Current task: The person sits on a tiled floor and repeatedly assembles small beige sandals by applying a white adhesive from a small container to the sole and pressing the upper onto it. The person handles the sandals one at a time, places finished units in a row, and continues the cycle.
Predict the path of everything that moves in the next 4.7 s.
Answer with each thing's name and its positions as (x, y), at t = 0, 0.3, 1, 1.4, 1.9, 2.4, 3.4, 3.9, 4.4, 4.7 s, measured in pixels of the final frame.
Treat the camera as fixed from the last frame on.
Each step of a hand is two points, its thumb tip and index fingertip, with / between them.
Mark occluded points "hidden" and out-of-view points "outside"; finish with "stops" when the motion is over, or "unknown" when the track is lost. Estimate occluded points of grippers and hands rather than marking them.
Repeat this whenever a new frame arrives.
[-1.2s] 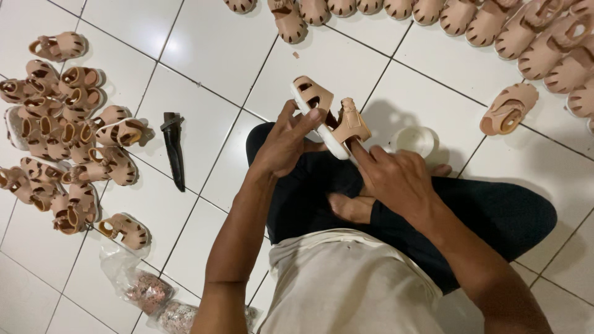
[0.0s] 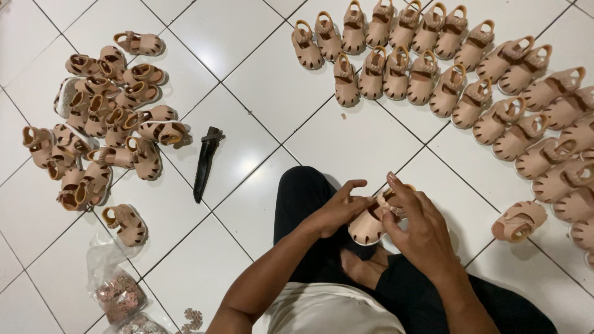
beige sandal with white sole: (375, 219) (350, 154) (326, 93) stops
beige sandal with white sole: (519, 222) (519, 222) (519, 222) (531, 225) (412, 212) (397, 233) (401, 214) (412, 243) (409, 248) (412, 250)
left hand: (372, 206)/(368, 187) (344, 164)/(339, 142) (348, 95)/(309, 72) (381, 136)/(378, 145) (413, 188)/(431, 196) (392, 194)/(409, 208) (396, 239)/(410, 207) (400, 266)/(423, 234) (401, 271)/(427, 240) (400, 275)/(427, 243)
right hand: (386, 213)/(392, 173) (391, 191)/(432, 146) (509, 254)/(578, 242) (521, 231)/(555, 200) (487, 227)/(537, 202) (440, 234)/(478, 195) (417, 236)/(427, 245) (463, 289)/(437, 235) (447, 298)/(435, 243) (454, 292)/(438, 236)

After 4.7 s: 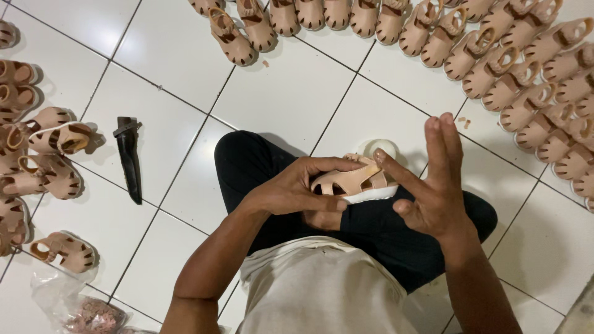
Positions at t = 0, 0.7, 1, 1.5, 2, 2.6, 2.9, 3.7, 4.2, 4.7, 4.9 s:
beige sandal with white sole: (353, 180) (355, 171) (350, 175) (349, 158) (328, 130) (294, 126) (297, 120) (310, 133) (313, 134) (301, 130) (301, 129)
small white adhesive container: (381, 153) (381, 153) (381, 153) (379, 154) (378, 154) (365, 125) (364, 127) (371, 130) (371, 130) (371, 130) (364, 128)
left hand: (344, 208)/(364, 168) (349, 176)/(336, 189) (350, 179)/(337, 189) (336, 189)/(337, 139) (313, 106)/(318, 99) (271, 94)/(285, 94) (274, 88)/(287, 86) (297, 105)/(300, 98) (302, 106)/(304, 100) (282, 101)/(292, 96) (281, 99)/(292, 94)
right hand: (392, 208)/(372, 158) (376, 166)/(401, 122) (374, 174)/(404, 136) (391, 147)/(392, 122) (372, 154)/(415, 117) (338, 135)/(354, 115) (350, 140)/(361, 139) (339, 173)/(330, 159) (335, 173)/(332, 166) (366, 170)/(365, 150) (354, 149)/(363, 133)

